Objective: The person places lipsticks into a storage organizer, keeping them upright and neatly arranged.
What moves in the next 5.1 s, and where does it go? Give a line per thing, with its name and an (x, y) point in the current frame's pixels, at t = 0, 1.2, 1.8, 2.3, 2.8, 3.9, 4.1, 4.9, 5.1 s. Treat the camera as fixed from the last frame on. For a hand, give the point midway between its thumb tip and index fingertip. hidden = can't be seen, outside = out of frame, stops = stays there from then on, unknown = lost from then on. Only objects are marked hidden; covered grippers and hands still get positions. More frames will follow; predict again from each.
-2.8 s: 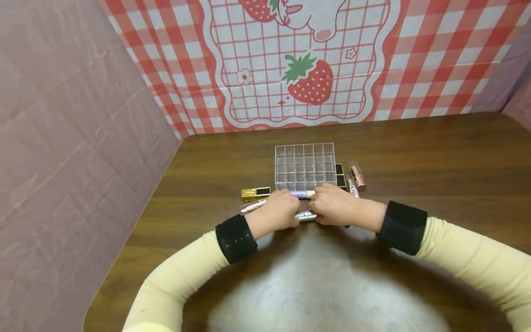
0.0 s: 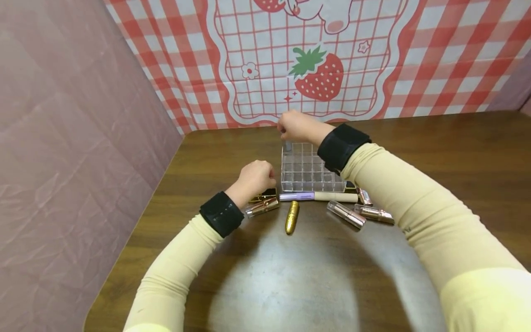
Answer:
clear-capped rose-gold lipstick: (346, 215) (346, 215) (346, 212) (343, 215) (331, 200) (297, 140) (298, 141) (299, 146) hidden
left hand: (277, 182) (292, 193) (306, 201) (312, 204) (322, 205) (302, 134) (303, 137) (309, 136) (316, 144)
right hand: (287, 136) (345, 190) (362, 219) (362, 218) (352, 206) (366, 201) (370, 203) (393, 211) (395, 216)

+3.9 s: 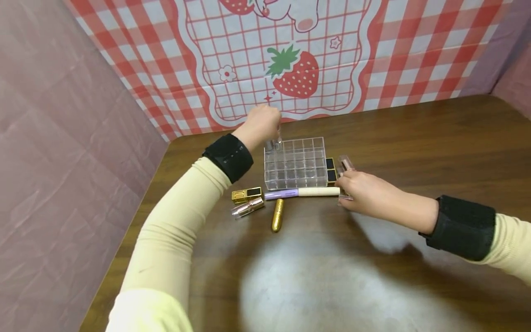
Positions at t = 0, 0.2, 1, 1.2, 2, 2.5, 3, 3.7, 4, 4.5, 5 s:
clear-capped rose-gold lipstick: (353, 204) (353, 204) (353, 204) (358, 203) (358, 204) (357, 180) (336, 151) (313, 147) (295, 140) (288, 130) (290, 136)
left hand: (279, 132) (280, 135) (286, 135) (293, 141) (291, 147) (297, 152) (304, 154) (305, 150) (290, 140) (289, 126) (291, 129)
right hand: (343, 194) (347, 195) (371, 202) (373, 206) (375, 208) (372, 184) (352, 153) (331, 152) (345, 153) (362, 160) (369, 165)

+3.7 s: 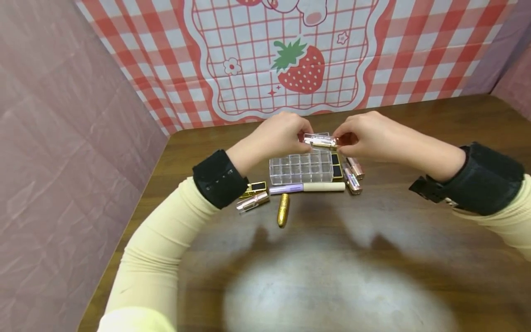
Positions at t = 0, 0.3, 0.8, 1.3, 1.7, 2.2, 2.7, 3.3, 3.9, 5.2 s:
clear-capped rose-gold lipstick: (325, 141) (306, 134) (298, 124) (299, 131) (299, 134) (299, 136) hidden hidden hidden hidden
clear-capped rose-gold lipstick: (355, 167) (355, 167) (355, 167) (355, 167) (355, 167) (355, 167) (356, 163) (355, 162) (355, 143) (304, 144)
left hand: (315, 145) (299, 134) (297, 120) (298, 124) (299, 129) (300, 127) (302, 134) (305, 141) (311, 149) (313, 135)
right hand: (342, 147) (355, 149) (371, 155) (378, 161) (379, 164) (375, 156) (366, 169) (372, 171) (374, 150) (361, 156)

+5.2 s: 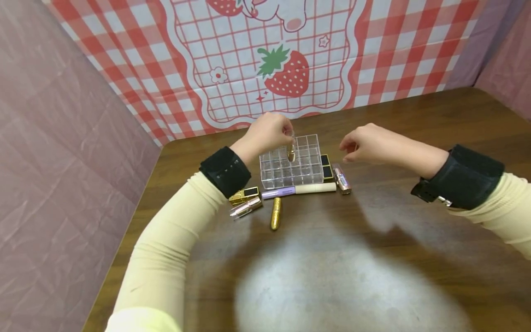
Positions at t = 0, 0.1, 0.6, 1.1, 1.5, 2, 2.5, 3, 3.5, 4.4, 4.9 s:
clear-capped rose-gold lipstick: (290, 148) (290, 142) (292, 132) stops
clear-capped rose-gold lipstick: (342, 180) (342, 180) (342, 180) (342, 180) (342, 180) (342, 176) (345, 170) (335, 144) (327, 141) (304, 130) (304, 133)
left hand: (298, 138) (296, 134) (298, 127) (296, 130) (296, 129) (288, 125) (288, 128) (321, 136) (321, 145) (311, 127) (309, 131)
right hand: (346, 156) (347, 157) (356, 160) (361, 163) (361, 168) (350, 185) (360, 178) (347, 146) (339, 145) (351, 147) (356, 151)

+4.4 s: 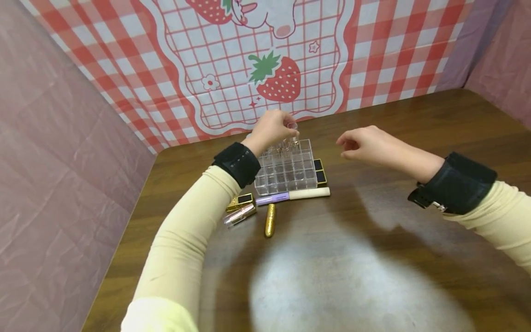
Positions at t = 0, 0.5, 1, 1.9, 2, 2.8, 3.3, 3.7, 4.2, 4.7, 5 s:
black and gold square lipstick: hidden hidden hidden (324, 166) (323, 166) (323, 159) (313, 159) (295, 144) (305, 134) stops
left hand: (302, 132) (301, 136) (300, 138) (276, 137) (278, 136) (311, 157) (305, 166) (299, 144) (310, 130) (311, 133) (311, 135)
right hand: (342, 151) (347, 154) (348, 160) (336, 173) (335, 172) (335, 159) (331, 160) (345, 161) (358, 162) (360, 165) (354, 171)

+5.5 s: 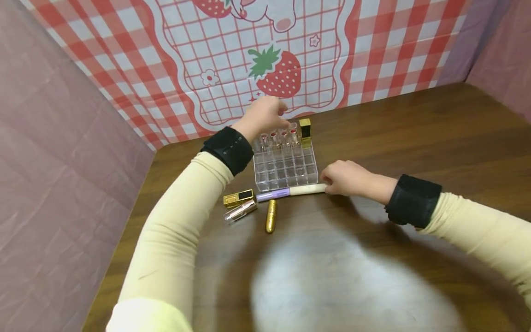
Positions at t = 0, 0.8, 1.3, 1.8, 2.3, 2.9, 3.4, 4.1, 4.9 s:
slim cream lipstick tube: (309, 189) (308, 169) (306, 158) (305, 157) (279, 152) (249, 150) (253, 155) (255, 151) (255, 151)
black and gold square lipstick: (238, 198) (238, 198) (238, 198) (238, 198) (238, 198) (238, 198) (239, 195) (241, 193) (265, 162)
left hand: (292, 123) (296, 156) (296, 167) (293, 167) (271, 172) (239, 184) (231, 190) (230, 197) (256, 169)
right hand: (333, 186) (324, 168) (320, 158) (316, 153) (280, 140) (250, 138) (252, 144) (263, 153) (276, 163)

